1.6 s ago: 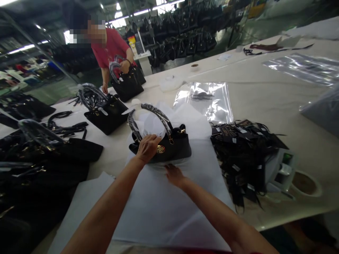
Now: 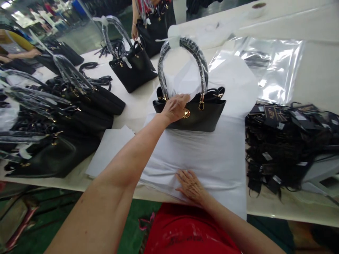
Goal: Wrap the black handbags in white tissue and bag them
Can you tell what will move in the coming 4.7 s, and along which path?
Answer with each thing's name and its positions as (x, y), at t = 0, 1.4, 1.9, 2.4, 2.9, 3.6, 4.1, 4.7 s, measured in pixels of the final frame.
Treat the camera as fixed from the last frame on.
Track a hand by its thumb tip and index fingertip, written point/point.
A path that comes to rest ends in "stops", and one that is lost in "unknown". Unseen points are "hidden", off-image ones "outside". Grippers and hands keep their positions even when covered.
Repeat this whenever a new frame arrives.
black handbag with gold emblem: (191, 111) (196, 113) (196, 113) (198, 113) (199, 113) (201, 112) (202, 112) (199, 114)
right hand: (176, 189)/(175, 176) (178, 183)/(173, 177) (176, 186)/(178, 185) (172, 191)/(172, 185) (176, 185)/(174, 187) (177, 183)/(174, 186) (176, 194)/(175, 187) (181, 172)/(177, 173)

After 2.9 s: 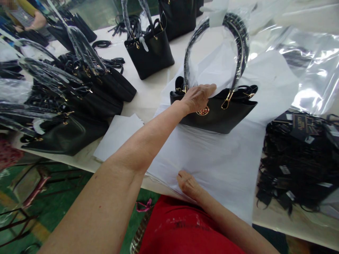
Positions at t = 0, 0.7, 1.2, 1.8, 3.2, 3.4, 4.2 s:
black handbag with gold emblem: (213, 110) (213, 110) (214, 110) (213, 110) (205, 92) stops
white tissue sheet: (212, 147) (213, 148) (212, 148) (211, 146) (210, 104) (206, 102) (196, 92)
left hand: (204, 99)/(211, 95) (204, 99)/(212, 95) (204, 98)/(212, 94) (204, 97)/(210, 95) (211, 110)/(217, 86) (214, 105)/(220, 88) (196, 99)/(199, 102)
right hand: (180, 181)/(178, 182) (181, 179)/(178, 182) (179, 189)/(179, 182) (188, 170)/(183, 170) (220, 69)/(221, 68) (223, 69)/(224, 61) (203, 107)/(198, 95)

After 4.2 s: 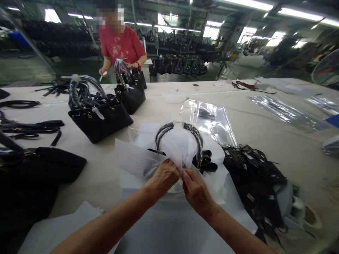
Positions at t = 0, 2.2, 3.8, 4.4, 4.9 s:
white tissue sheet: (172, 162) (173, 173) (162, 167) (165, 175) (176, 175)
left hand: (174, 170)/(177, 170) (172, 187)/(186, 175) (169, 188)/(181, 176) (175, 184)/(183, 175) (197, 183)/(212, 173)
right hand: (185, 179)/(177, 167) (316, 252)/outside unknown

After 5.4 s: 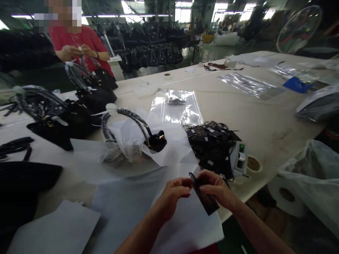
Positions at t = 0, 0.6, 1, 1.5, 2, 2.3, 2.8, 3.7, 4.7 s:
black hang tag with cord: (206, 197) (193, 214) (195, 217) (176, 194) (168, 199) (153, 210) outside (129, 162) (126, 168)
left hand: (190, 190)/(193, 180) (172, 187)/(174, 184) (174, 188)/(175, 187) (177, 197)/(173, 195) (168, 204)/(165, 205) (153, 210)/(155, 206) (120, 205)/(122, 207) (136, 174)/(140, 166) (115, 149)/(117, 151)
right hand: (202, 189)/(199, 180) (187, 210)/(181, 200) (189, 215)/(183, 207) (181, 195)/(177, 195) (167, 202)/(166, 205) (152, 216)/(153, 219) (126, 207)/(135, 209) (113, 151)/(119, 152) (116, 148)/(121, 148)

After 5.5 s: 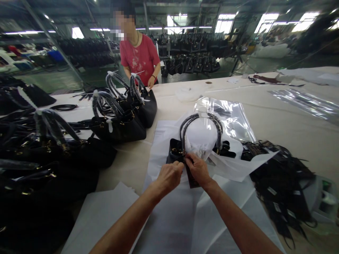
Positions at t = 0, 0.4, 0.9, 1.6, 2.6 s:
black hang tag with cord: (193, 176) (193, 170) (191, 174) (190, 164) (187, 161)
left hand: (180, 170)/(182, 171) (182, 179)/(184, 176) (184, 181)/(181, 182) (192, 194)/(193, 181) (182, 171)/(185, 170)
right hand: (186, 158)/(184, 159) (195, 166)/(191, 160) (190, 178)/(187, 176) (188, 173)/(187, 170) (184, 175)/(186, 161)

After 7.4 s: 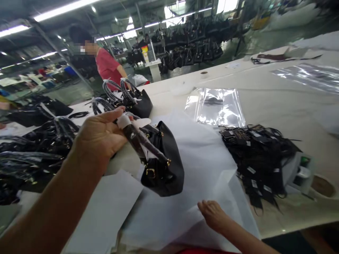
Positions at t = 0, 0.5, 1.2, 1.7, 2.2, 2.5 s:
black handbag with gold emblem: (163, 161) (186, 158) (188, 160) (188, 157) (187, 151) (184, 151)
left hand: (123, 115)/(123, 108) (159, 111)/(157, 107) (162, 110)/(161, 107) (166, 104)/(168, 103) (167, 101)/(171, 99) (187, 151)/(173, 129)
right hand: (209, 212)/(200, 210) (213, 220)/(204, 216) (210, 222)/(202, 219) (211, 222)/(201, 221) (211, 226)/(201, 227) (205, 206)/(202, 212)

